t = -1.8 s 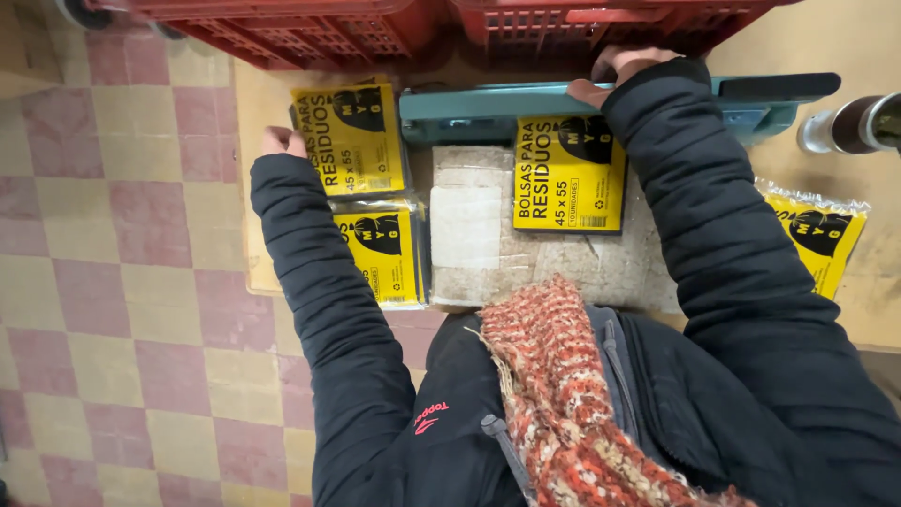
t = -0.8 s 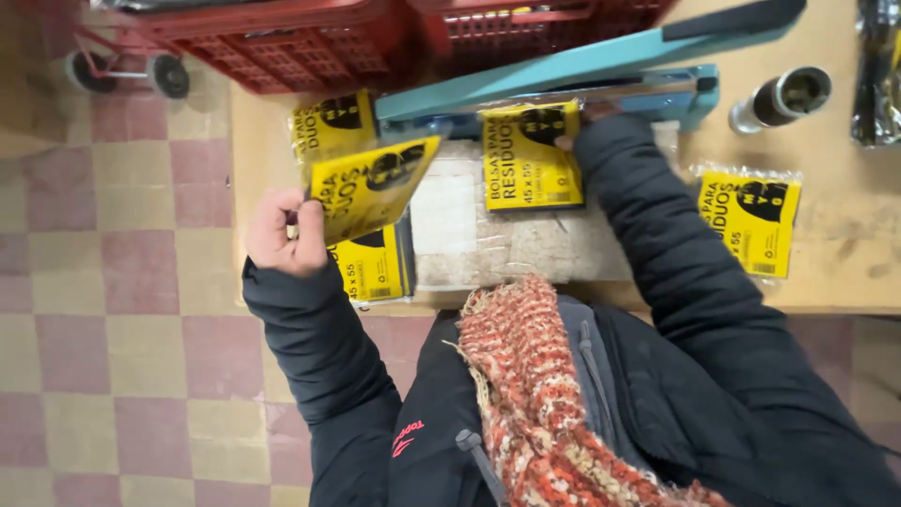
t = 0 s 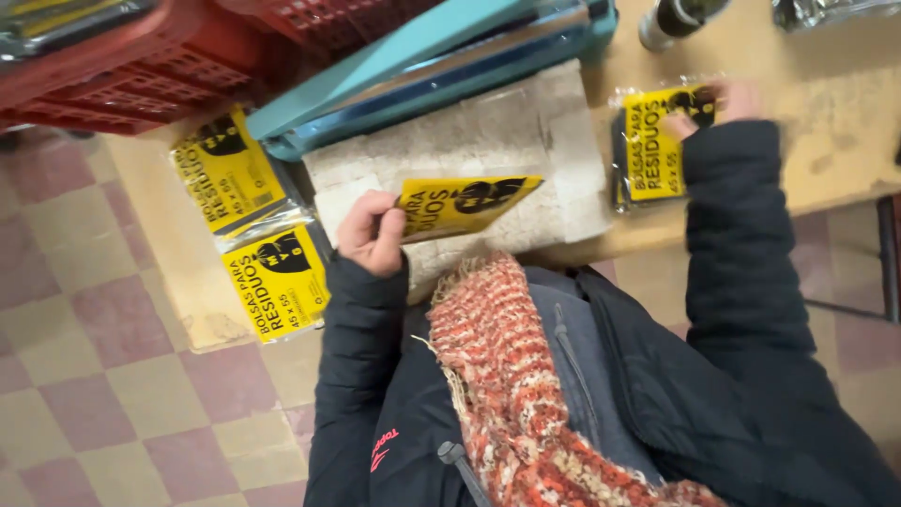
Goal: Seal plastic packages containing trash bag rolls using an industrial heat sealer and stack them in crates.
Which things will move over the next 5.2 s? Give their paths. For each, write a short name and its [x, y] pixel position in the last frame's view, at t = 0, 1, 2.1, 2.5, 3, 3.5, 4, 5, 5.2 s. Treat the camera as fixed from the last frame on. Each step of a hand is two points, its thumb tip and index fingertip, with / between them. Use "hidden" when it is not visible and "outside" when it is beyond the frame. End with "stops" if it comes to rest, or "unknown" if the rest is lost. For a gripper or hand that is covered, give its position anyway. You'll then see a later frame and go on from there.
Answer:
teal heat sealer arm: [408, 45] [408, 45] [417, 71] [411, 72] [418, 73] [416, 51] stops
yellow trash bag packet: [465, 206] [440, 147] [432, 148] [432, 148] [432, 148] [452, 139] [688, 127] [663, 149] [663, 149]
yellow trash bag packet: [228, 172] [228, 172] [245, 178] [247, 175] [211, 168] [200, 175] [393, 155] [434, 150] [428, 148]
left hand: [397, 211]/[397, 209] [396, 136]/[390, 134] [223, 188]/[205, 198] [219, 185]/[213, 193] [175, 171]/[173, 172] [163, 225]/[159, 223] [324, 196]/[318, 188] [389, 144]/[384, 142] [390, 140]/[385, 140]
right hand: [675, 116]/[704, 88] [468, 104]/[484, 96] [432, 82]/[444, 55] [432, 80]/[444, 51] [443, 46]/[446, 33] [475, 118]/[484, 72] [729, 100]/[737, 86] [479, 94]/[490, 72] [461, 101]/[473, 92]

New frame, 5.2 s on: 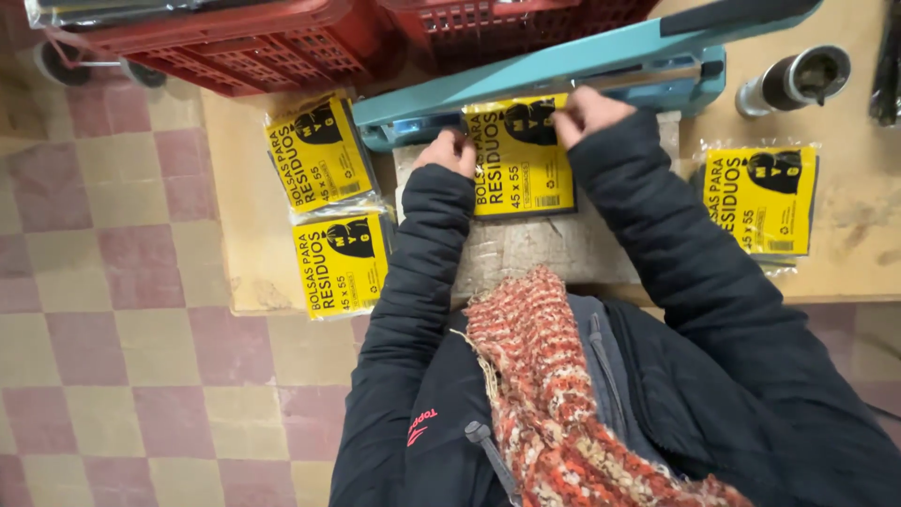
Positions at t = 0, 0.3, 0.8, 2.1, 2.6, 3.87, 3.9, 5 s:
teal heat sealer arm: [584, 56] [579, 62] [548, 81] [560, 81] [612, 86] [612, 86] [612, 86] [551, 77]
yellow trash bag packet: [520, 156] [520, 159] [530, 155] [530, 155] [532, 155] [769, 200] stops
yellow trash bag packet: [320, 152] [320, 152] [320, 152] [309, 134] [359, 170] [524, 167] [525, 163] [525, 153]
left hand: [468, 141]/[462, 139] [472, 142]/[465, 141] [418, 134]/[417, 138] [273, 128]/[270, 132] [286, 195]/[283, 198] [470, 152]/[463, 157] [472, 149]/[464, 154] [461, 133]/[453, 139]
right hand: [555, 115]/[569, 108] [522, 59]/[544, 44] [535, 82]/[548, 63] [555, 53]/[566, 40] [555, 142]/[575, 105] [568, 116]/[577, 110] [567, 113]/[577, 108] [536, 77]/[555, 62]

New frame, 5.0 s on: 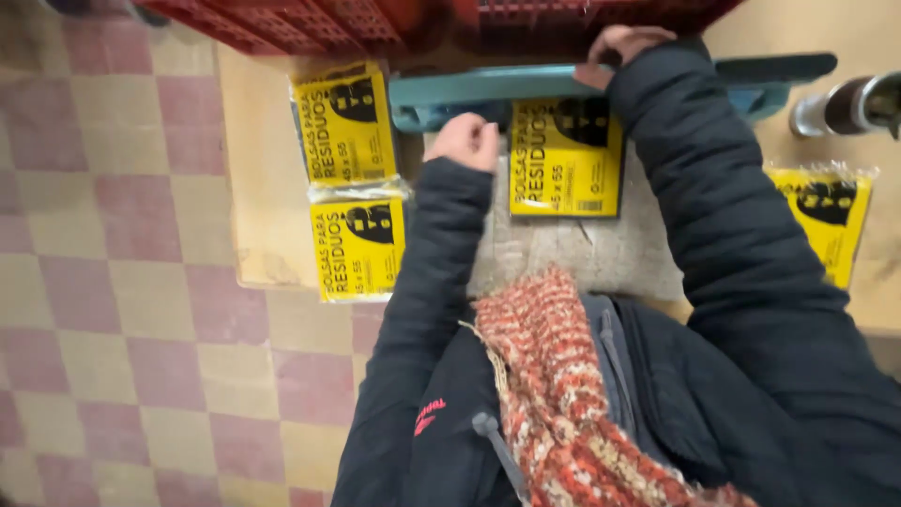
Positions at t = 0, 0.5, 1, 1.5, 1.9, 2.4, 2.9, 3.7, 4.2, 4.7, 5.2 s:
teal heat sealer arm: [605, 79] [594, 72] [599, 81] [666, 62] [666, 62] [666, 62] [666, 62] [633, 75] [601, 79] [603, 66] [614, 72]
yellow trash bag packet: [566, 158] [566, 158] [566, 158] [566, 158] [586, 143] [779, 188] [813, 211] stops
yellow trash bag packet: [345, 130] [341, 139] [343, 130] [325, 114] [393, 125] [547, 189] [547, 160] [561, 160] [569, 156] stops
left hand: [491, 126]/[481, 131] [307, 142]/[290, 148] [301, 135]/[293, 138] [274, 117]/[267, 116] [325, 143]/[324, 137] [475, 188]/[476, 184] [488, 145]/[481, 146] [505, 139]/[497, 138] [420, 122]/[408, 129] [308, 129]/[291, 133] [287, 98]/[278, 101]
right hand: [574, 72]/[594, 57] [568, 82]/[592, 65] [574, 79]/[596, 62] [604, 115]/[608, 110] [612, 134]/[631, 120] [818, 174]/[857, 167] [591, 118]/[599, 111] [561, 79]/[581, 53] [570, 93]/[586, 68] [564, 82]/[584, 57] [572, 73]/[591, 50]

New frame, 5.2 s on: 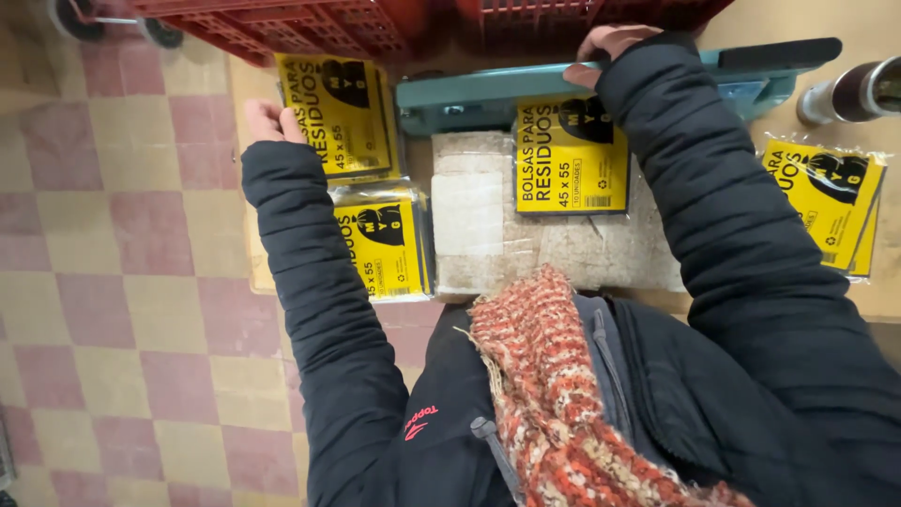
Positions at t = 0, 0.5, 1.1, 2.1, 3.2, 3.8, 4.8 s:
teal heat sealer arm: [608, 77] [638, 89] [638, 89] [638, 89] [605, 72] [592, 69] [610, 66]
yellow trash bag packet: [572, 155] [572, 155] [615, 147] [800, 197] stops
yellow trash bag packet: [335, 115] [346, 176] [465, 190] [538, 158] [549, 153] [566, 156] [566, 156]
left hand: [286, 110]/[278, 112] [292, 186]/[291, 179] [386, 211]/[385, 204] [489, 145]/[481, 152] [494, 139]/[488, 139] [397, 131]/[384, 141] [297, 119]/[289, 124]
right hand: [568, 76]/[587, 53] [618, 65]/[617, 63] [657, 138]/[682, 109] [582, 131]/[597, 118] [564, 56]/[588, 40] [583, 76]/[601, 61] [581, 68]/[601, 50]

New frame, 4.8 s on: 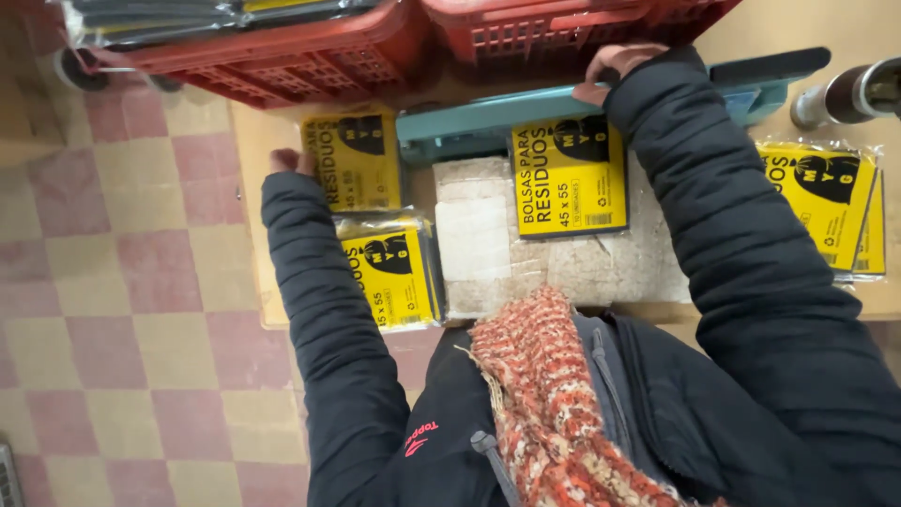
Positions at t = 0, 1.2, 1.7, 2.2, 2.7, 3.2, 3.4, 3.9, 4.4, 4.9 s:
teal heat sealer arm: [605, 96] [626, 77] [626, 77] [626, 77] [617, 78] [578, 87] [576, 83] [583, 80] [592, 84] [374, 108]
yellow trash bag packet: [569, 175] [734, 199] [784, 200] stops
yellow trash bag packet: [352, 159] [520, 217] [551, 194] [553, 162] [556, 159] [556, 163] [556, 162] [559, 158] [566, 156] [569, 213]
left hand: [301, 154]/[294, 159] [465, 224]/[459, 219] [483, 173]/[483, 169] [496, 134]/[483, 141] [500, 136]/[492, 136] [506, 140]/[494, 145] [513, 146]/[497, 154] [528, 151]/[506, 142] [525, 141]/[513, 137] [524, 196]/[509, 201]
right hand: [576, 93]/[594, 74] [778, 196]/[808, 194] [597, 154]/[597, 157] [597, 107]/[616, 99] [585, 67]/[595, 56] [567, 86]/[589, 60] [568, 85]/[589, 55] [570, 81]/[591, 52] [602, 62]/[608, 48] [620, 161]/[628, 126]

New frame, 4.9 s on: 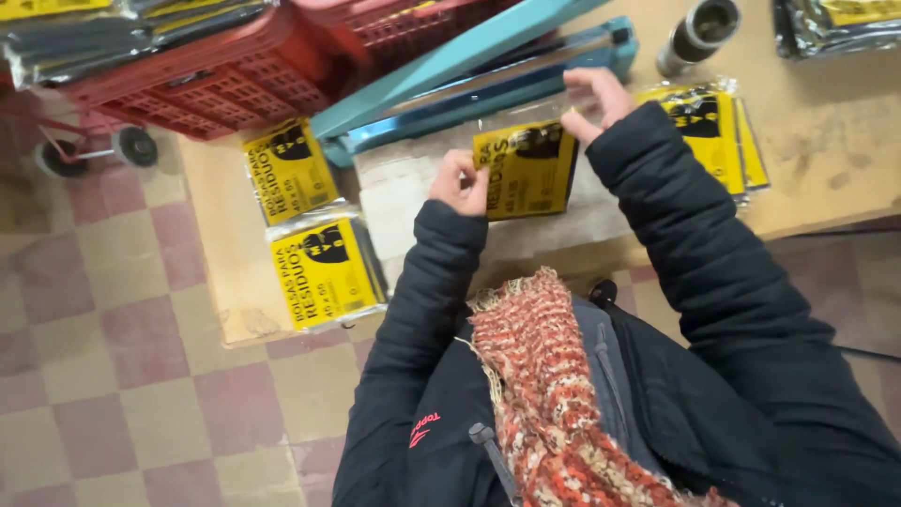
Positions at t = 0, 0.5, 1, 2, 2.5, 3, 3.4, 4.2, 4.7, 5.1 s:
yellow trash bag packet: [524, 169] [536, 247] [538, 241] hidden hidden hidden hidden hidden hidden hidden
stack of yellow trash bag packets: hidden hidden hidden [498, 182] [527, 196] [526, 204] [557, 200] [581, 166] [581, 181] [580, 178]
left hand: [485, 167]/[470, 173] [485, 220]/[486, 210] [484, 211]/[481, 212] [476, 178]/[460, 178] [502, 203]/[474, 182] [504, 237]/[498, 225] [537, 220]/[505, 189] [478, 198]/[514, 124] [485, 181]/[471, 179] [505, 205]/[496, 193]
right hand: [567, 114]/[568, 78] [572, 204]/[570, 207] [577, 197]/[580, 197] [524, 187]/[531, 178] [568, 189]/[576, 160] [547, 200]/[555, 169] [572, 205]/[558, 182] [628, 103]/[583, 128] [608, 152]/[604, 123] [618, 148]/[605, 131]

